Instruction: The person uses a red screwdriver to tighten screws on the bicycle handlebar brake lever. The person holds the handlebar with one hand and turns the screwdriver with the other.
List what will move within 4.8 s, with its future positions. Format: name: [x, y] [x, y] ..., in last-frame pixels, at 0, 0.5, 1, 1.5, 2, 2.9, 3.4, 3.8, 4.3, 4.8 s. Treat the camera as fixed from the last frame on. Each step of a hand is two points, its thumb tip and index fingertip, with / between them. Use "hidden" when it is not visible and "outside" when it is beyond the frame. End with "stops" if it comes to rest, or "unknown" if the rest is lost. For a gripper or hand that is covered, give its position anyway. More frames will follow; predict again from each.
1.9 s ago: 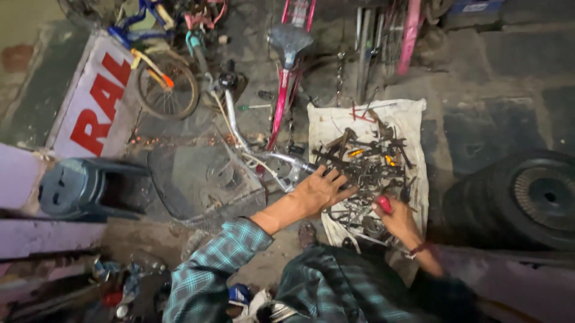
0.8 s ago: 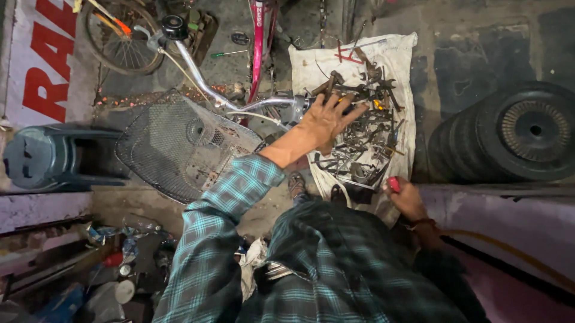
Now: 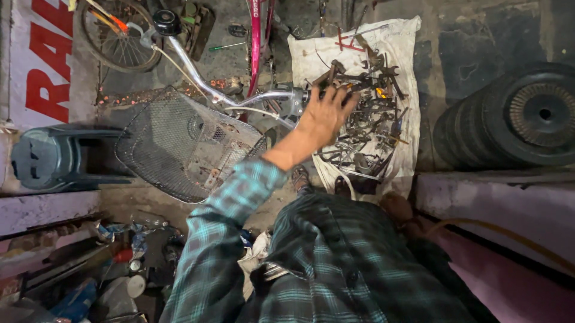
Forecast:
red-handled screwdriver: hidden hidden hidden hidden [370, 160] hidden hidden outside stops
pink bicycle with wire basket: [235, 104] [214, 122] [190, 131] [210, 124] [248, 106] [221, 109] [212, 113] [207, 114] [206, 115] [214, 110]
left hand: [332, 124]/[354, 94] [337, 112]/[348, 97] [342, 124]/[357, 97] [337, 122]/[356, 93] [338, 128]/[359, 98] [245, 173]/[241, 163] [247, 172]/[236, 158] [247, 175]/[238, 161] stops
right hand: [372, 194]/[378, 190] [379, 204]/[376, 200] [370, 192]/[372, 192] [367, 194]/[370, 184] [371, 170]/[380, 156] [322, 142]/[318, 86] [325, 148]/[315, 86] [324, 143]/[310, 90] [323, 139]/[322, 130] [319, 133]/[317, 121]

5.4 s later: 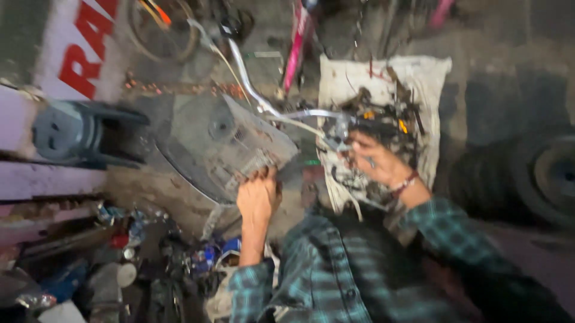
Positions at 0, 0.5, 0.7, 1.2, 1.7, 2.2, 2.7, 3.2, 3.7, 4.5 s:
red-handled screwdriver: outside outside outside outside outside hidden hidden hidden [290, 172] [287, 121]
pink bicycle with wire basket: [277, 115] [254, 101] [241, 74] [78, 188] [78, 188] [78, 188] [160, 190] [219, 178] [232, 127] [214, 125]
left hand: [278, 184]/[272, 173] [314, 156]/[311, 119] [337, 59]/[332, 26] [240, 136]/[225, 106] [206, 248]/[193, 217] [194, 262]/[182, 245] [197, 250]/[186, 246] [230, 209]/[215, 201] [275, 172]/[271, 167] [252, 165]/[265, 170]
right hand: [355, 146]/[346, 137] [359, 147]/[343, 146] [347, 141]/[344, 137] [331, 119]/[333, 113] [334, 95]/[339, 90] [382, 47]/[386, 38] [364, 168]/[365, 166] [385, 245]/[384, 242] [369, 156]/[373, 153] [275, 121]/[280, 77]

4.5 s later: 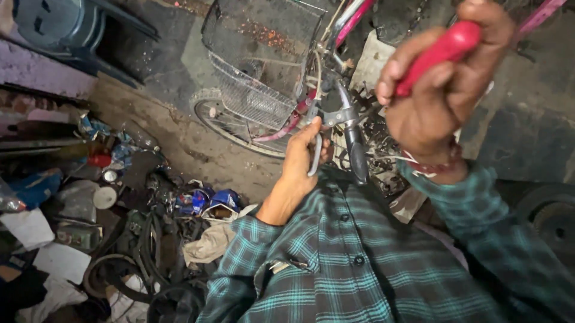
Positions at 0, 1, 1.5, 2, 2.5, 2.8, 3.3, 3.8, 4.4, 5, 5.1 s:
red-handled screwdriver: [409, 81] [383, 68] [383, 71] [396, 76] [365, 87] [360, 87] [370, 78] [370, 95] [381, 88] [385, 80] [372, 102]
pink bicycle with wire basket: [323, 58] [326, 80] [323, 82] [321, 81] [320, 78] [315, 76] [312, 70] [314, 69] [316, 66] [317, 67] [319, 71]
right hand: [443, 73]/[472, 17] [446, 42]/[415, 27] [448, 44]/[412, 36] [467, 48]/[415, 43] [408, 75]/[359, 58] [382, 94]/[361, 54] [384, 89]/[368, 58] [390, 93]/[363, 77] [397, 99]/[377, 73] [412, 93]/[378, 68] [393, 115]/[368, 79]

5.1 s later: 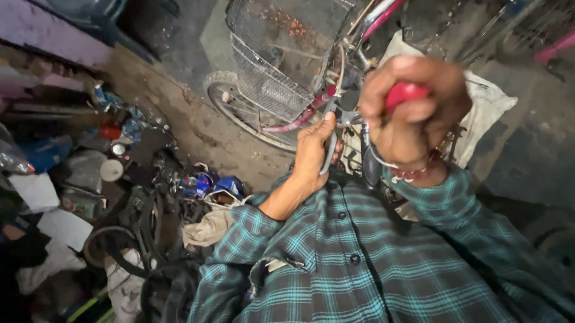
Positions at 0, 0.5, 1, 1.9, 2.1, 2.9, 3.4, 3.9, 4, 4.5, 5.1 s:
red-handled screwdriver: [397, 99] [396, 66] [397, 65] [414, 68] [436, 63] [436, 130] [427, 132] [426, 141] [424, 143] [432, 163] [412, 222]
pink bicycle with wire basket: [347, 56] [345, 58] [345, 56] [345, 54] [343, 59] [344, 66] [344, 64] [349, 64] [349, 63] [359, 61] [380, 60]
left hand: [329, 115]/[340, 131] [329, 114]/[340, 129] [329, 113]/[341, 128] [328, 116]/[340, 130] [325, 117]/[336, 131] [357, 166]/[373, 152] [352, 165]/[380, 149] [329, 163]/[371, 147] [333, 171]/[380, 152] [322, 163]/[391, 158] [343, 165]/[405, 169]
right hand: [427, 109]/[404, 67] [417, 69]/[404, 32] [420, 61]/[402, 33] [450, 34]/[419, 27] [438, 45]/[432, 29] [414, 120]/[422, 109] [406, 127]/[412, 114] [404, 138]/[411, 121] [403, 140]/[410, 123] [418, 158]/[428, 140] [406, 220]/[418, 210]

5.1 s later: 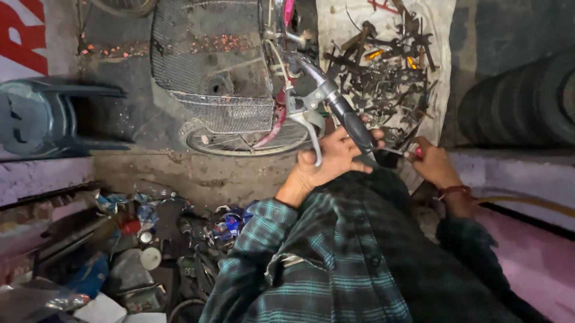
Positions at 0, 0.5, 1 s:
red-handled screwdriver: [413, 153] [427, 164] [438, 134]
pink bicycle with wire basket: [279, 49] [304, 42] [303, 40]
left hand: [306, 157]/[364, 122] [317, 152]/[378, 112] [362, 143]/[381, 107]
right hand: [407, 155]/[412, 139] [421, 165]/[425, 153] [436, 138]/[438, 123]

